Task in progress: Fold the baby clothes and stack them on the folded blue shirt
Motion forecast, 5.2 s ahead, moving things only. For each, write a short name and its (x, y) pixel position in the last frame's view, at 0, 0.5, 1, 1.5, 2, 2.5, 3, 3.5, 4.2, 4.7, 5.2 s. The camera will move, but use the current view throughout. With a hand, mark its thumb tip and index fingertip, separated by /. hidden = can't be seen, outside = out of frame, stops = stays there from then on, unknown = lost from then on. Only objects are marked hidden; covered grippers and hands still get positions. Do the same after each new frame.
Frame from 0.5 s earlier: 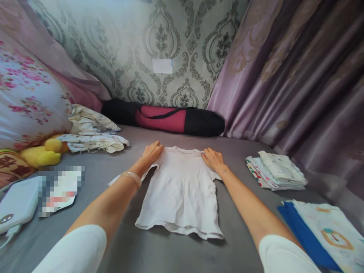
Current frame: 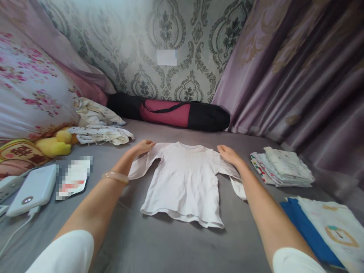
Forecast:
left hand: (156, 144)/(154, 149) (138, 166)/(133, 164) (129, 152)/(130, 152) (169, 171)/(169, 162) (161, 187)/(161, 173) (155, 206)/(151, 193) (147, 212)/(157, 202) (142, 204)/(150, 204) (159, 203)/(167, 203) (222, 208)/(221, 199) (228, 219)/(224, 198)
right hand: (218, 148)/(216, 150) (238, 179)/(240, 182) (237, 181)/(238, 180) (248, 167)/(242, 165) (238, 176)/(234, 177) (214, 224)/(215, 213) (226, 224)/(215, 213) (231, 224)/(219, 222) (231, 203)/(225, 202) (219, 171)/(217, 174) (223, 169)/(222, 170)

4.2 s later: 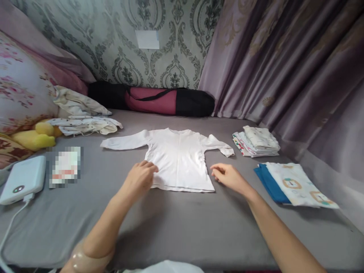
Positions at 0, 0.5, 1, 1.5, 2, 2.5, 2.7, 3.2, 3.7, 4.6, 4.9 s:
left hand: (153, 177)/(160, 177) (207, 177)/(207, 170) (211, 183)/(209, 169) (165, 153)/(157, 146) (142, 145)/(140, 149) (143, 146)/(136, 146) (146, 143)/(142, 144) (183, 142)/(182, 143) (202, 141)/(201, 137) (222, 134)/(222, 135) (214, 129)/(213, 131)
right hand: (214, 171)/(209, 171) (206, 149)/(204, 152) (209, 147)/(208, 148) (185, 157)/(190, 148) (175, 155)/(176, 146) (151, 152)/(150, 145) (198, 135)/(195, 137) (231, 152)/(229, 149) (238, 133)/(237, 133) (243, 132)/(244, 128) (240, 137)/(241, 132)

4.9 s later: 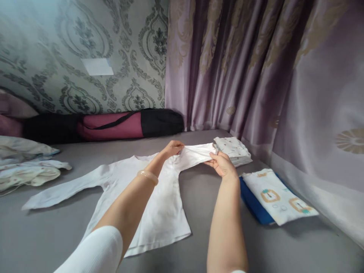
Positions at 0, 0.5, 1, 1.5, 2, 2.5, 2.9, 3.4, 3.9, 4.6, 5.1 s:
left hand: (183, 147)/(184, 149) (165, 158)/(170, 157) (163, 156)/(166, 153) (175, 165)/(175, 159) (140, 153)/(148, 157) (138, 169)/(137, 162) (131, 166)/(130, 162) (128, 165)/(127, 164) (127, 166)/(129, 161) (122, 164)/(125, 163) (129, 166)/(127, 171)
right hand: (209, 153)/(209, 147) (207, 150)/(208, 147) (207, 150)/(207, 145) (203, 146)/(203, 142) (142, 161)/(141, 149) (178, 156)/(175, 154) (159, 168)/(163, 159) (160, 164)/(163, 159) (167, 153)/(168, 154) (162, 156)/(167, 149) unknown

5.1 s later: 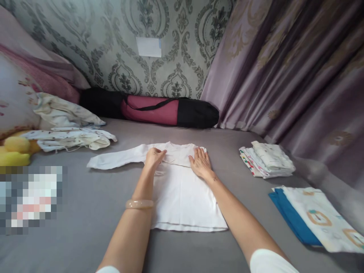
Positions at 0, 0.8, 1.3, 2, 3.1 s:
left hand: (166, 151)/(163, 155) (162, 153)/(161, 152) (166, 147)/(167, 147) (173, 156)/(176, 156) (179, 156)/(177, 150)

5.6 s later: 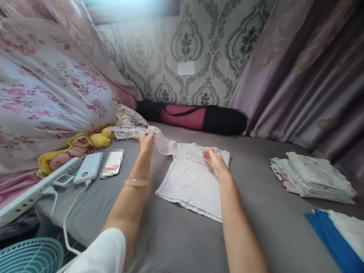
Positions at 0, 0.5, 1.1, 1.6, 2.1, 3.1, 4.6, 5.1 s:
left hand: (155, 132)/(154, 135) (196, 138)/(197, 138) (207, 165)/(215, 161) (190, 159)/(189, 153) (189, 161)/(189, 152) (181, 171)/(178, 162) (180, 172)/(173, 168) (164, 185)/(161, 177)
right hand: (210, 149)/(202, 151) (218, 149)/(209, 152) (210, 154)/(213, 152) (218, 158)/(221, 154) (208, 155)/(211, 146) (178, 150)/(181, 142) (216, 160)/(218, 154) (244, 208)/(239, 204)

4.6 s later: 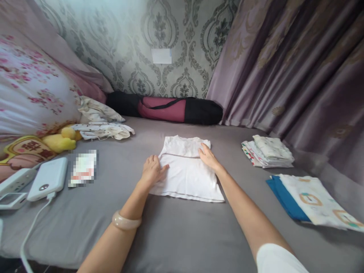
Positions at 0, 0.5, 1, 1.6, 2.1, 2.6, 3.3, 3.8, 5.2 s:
white long-sleeved baby shirt: (187, 166) (187, 166) (185, 167) (186, 166) (188, 174) (188, 166) (188, 158) stops
left hand: (166, 165)/(159, 161) (152, 180)/(147, 173) (155, 186)/(152, 173) (151, 183)/(155, 180) (148, 193)/(153, 191) (163, 159)/(158, 162) (164, 141)/(164, 142) (164, 144)/(161, 146) (178, 155)/(170, 147)
right hand: (199, 148)/(200, 143) (225, 185)/(221, 183) (219, 196)/(217, 188) (223, 197)/(215, 193) (237, 208)/(227, 207) (227, 169)/(220, 167) (215, 149)/(212, 144) (214, 150)/(214, 152) (197, 157)/(200, 149)

